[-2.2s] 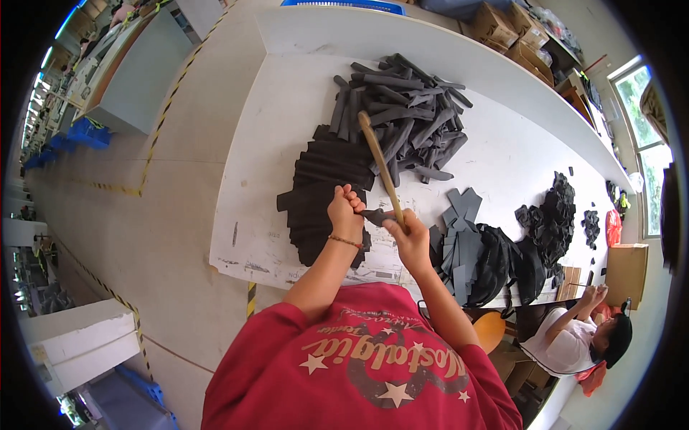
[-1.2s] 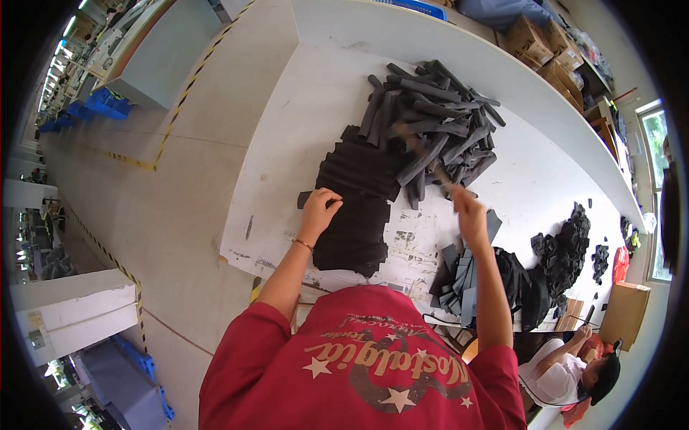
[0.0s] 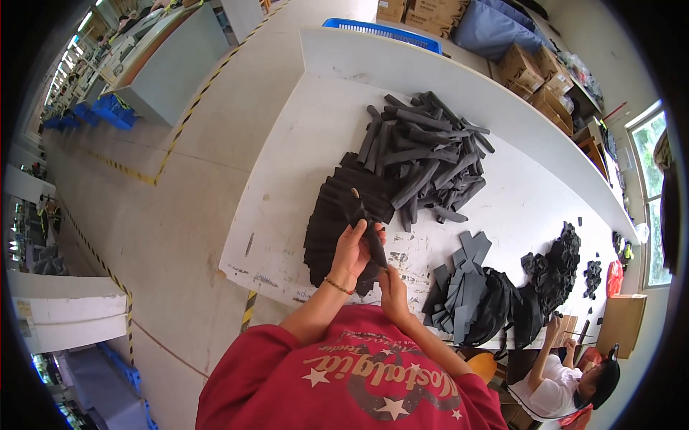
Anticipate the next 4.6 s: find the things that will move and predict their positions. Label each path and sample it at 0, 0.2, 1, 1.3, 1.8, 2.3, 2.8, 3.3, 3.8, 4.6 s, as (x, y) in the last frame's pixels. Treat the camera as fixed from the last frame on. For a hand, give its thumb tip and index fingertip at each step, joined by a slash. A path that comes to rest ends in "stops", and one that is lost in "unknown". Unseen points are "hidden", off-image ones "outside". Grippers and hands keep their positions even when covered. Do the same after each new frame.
flat wooden stick: (369, 234) (364, 253) (426, 199) (506, 164) (421, 219) (396, 243) (354, 226) (368, 261) (390, 280) (404, 233)
dark fabric tube: (367, 228) (354, 224) (410, 235) (440, 227) hidden hidden hidden hidden hidden hidden
dark fabric tube: hidden hidden hidden hidden hidden (356, 235) (355, 227) (355, 236) (370, 240) (380, 249)
left hand: (362, 219)/(369, 221) (364, 211)/(367, 219) (399, 235)/(401, 224) (418, 261)/(415, 279) (357, 236)/(356, 236) (359, 233)/(358, 231) (354, 223)/(365, 223) (353, 209)/(360, 214) (354, 205)/(367, 206) (347, 201)/(355, 209)
right hand: (382, 275)/(384, 265) (379, 286)/(375, 282) (411, 244)/(415, 251) (473, 198)/(464, 204) (450, 246)/(450, 237) (432, 260)/(429, 250) (376, 258)/(375, 256) (385, 295)/(381, 296) (409, 318)/(407, 321) (402, 285)/(410, 271)

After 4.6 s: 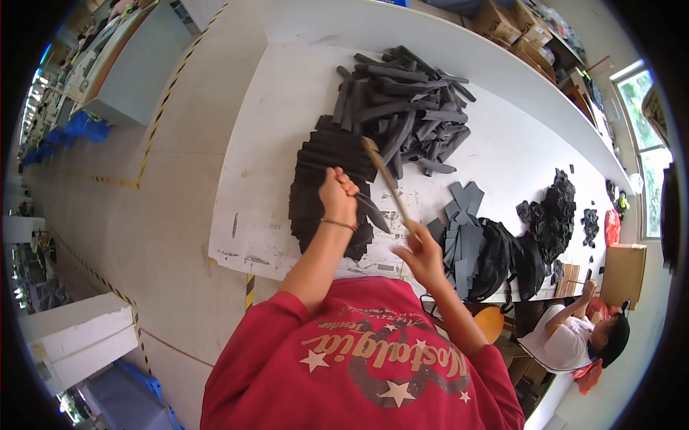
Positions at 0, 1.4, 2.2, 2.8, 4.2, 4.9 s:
flat wooden stick: (392, 189) (406, 201) (351, 213) (391, 201) (389, 210) (339, 188)
dark fabric tube: hidden (352, 189) (334, 191) (368, 192) (438, 106) (438, 106)
left hand: (328, 164)/(338, 171) (361, 191)/(359, 186) (328, 164)/(334, 170) (326, 154)/(333, 156) (340, 203)/(338, 200) (341, 183)/(349, 183)
right hand: (396, 245)/(403, 229) (449, 217)/(446, 211) (373, 243)/(374, 245) (383, 211)/(389, 212) (432, 222)/(427, 215) (368, 224)/(368, 219)

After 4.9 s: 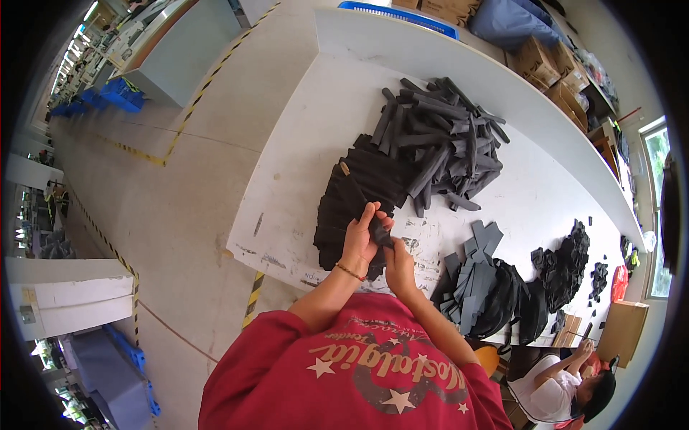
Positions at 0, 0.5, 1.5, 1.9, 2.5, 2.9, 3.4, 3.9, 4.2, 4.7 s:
flat wooden stick: (367, 207) (395, 273) (444, 183) (516, 149) (423, 229) (408, 256) (362, 220) (376, 253) (402, 270) (393, 306)
dark fabric tube: (368, 210) (377, 242) (414, 230) (451, 219) hidden hidden hidden hidden hidden hidden
dark fabric tube: hidden hidden hidden hidden hidden (368, 245) (363, 221) (358, 222) (379, 228) (354, 220)
left hand: (370, 204)/(378, 205) (369, 199)/(377, 206) (396, 200)/(402, 210) (430, 254)/(426, 269) (368, 248)/(367, 242) (374, 245)/(373, 240) (361, 217)/(370, 216) (349, 189)/(353, 195) (363, 191)/(376, 197) (324, 173)/(333, 178)
right hand: (388, 247)/(389, 242) (411, 306)/(409, 306) (422, 231)/(422, 236) (482, 184)/(473, 195) (457, 254)/(457, 248) (444, 274)/(442, 268) (385, 257)/(384, 248) (398, 289)/(394, 287) (420, 304)/(417, 305) (426, 335)/(423, 337)

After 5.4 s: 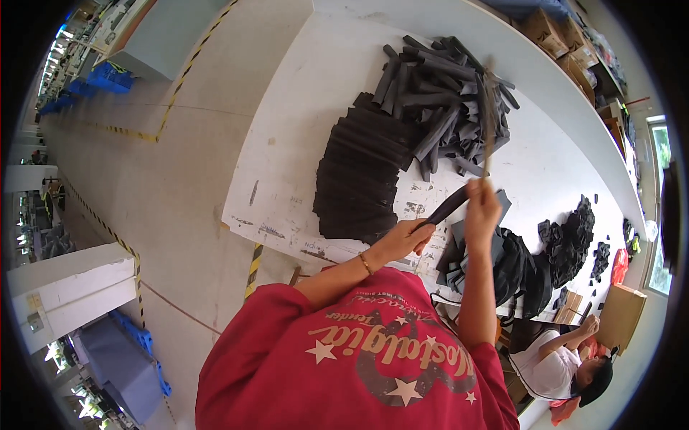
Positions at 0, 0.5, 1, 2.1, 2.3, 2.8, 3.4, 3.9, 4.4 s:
flat wooden stick: (489, 124) (475, 120) (423, 213) (367, 183) (376, 203) (398, 219) (418, 179) (495, 127) (447, 161)
dark fabric tube: hidden hidden (365, 199) (370, 189) (369, 191) (375, 183) (390, 189) (442, 187) (464, 96)
left hand: (435, 237)/(428, 243) (373, 210)/(373, 205) (371, 203)/(374, 197) (361, 171)/(372, 172) (356, 162)/(365, 166) (338, 160)/(362, 159) (361, 159)/(370, 170) (429, 235)/(424, 249) (387, 225)/(384, 220)
right hand: (469, 182)/(466, 191) (501, 161)/(496, 158) (466, 231)/(465, 225) (394, 223)/(393, 216) (396, 236)/(395, 230) (420, 258)/(415, 255) (413, 226)/(420, 224) (473, 155)/(467, 155) (474, 206)/(472, 201)

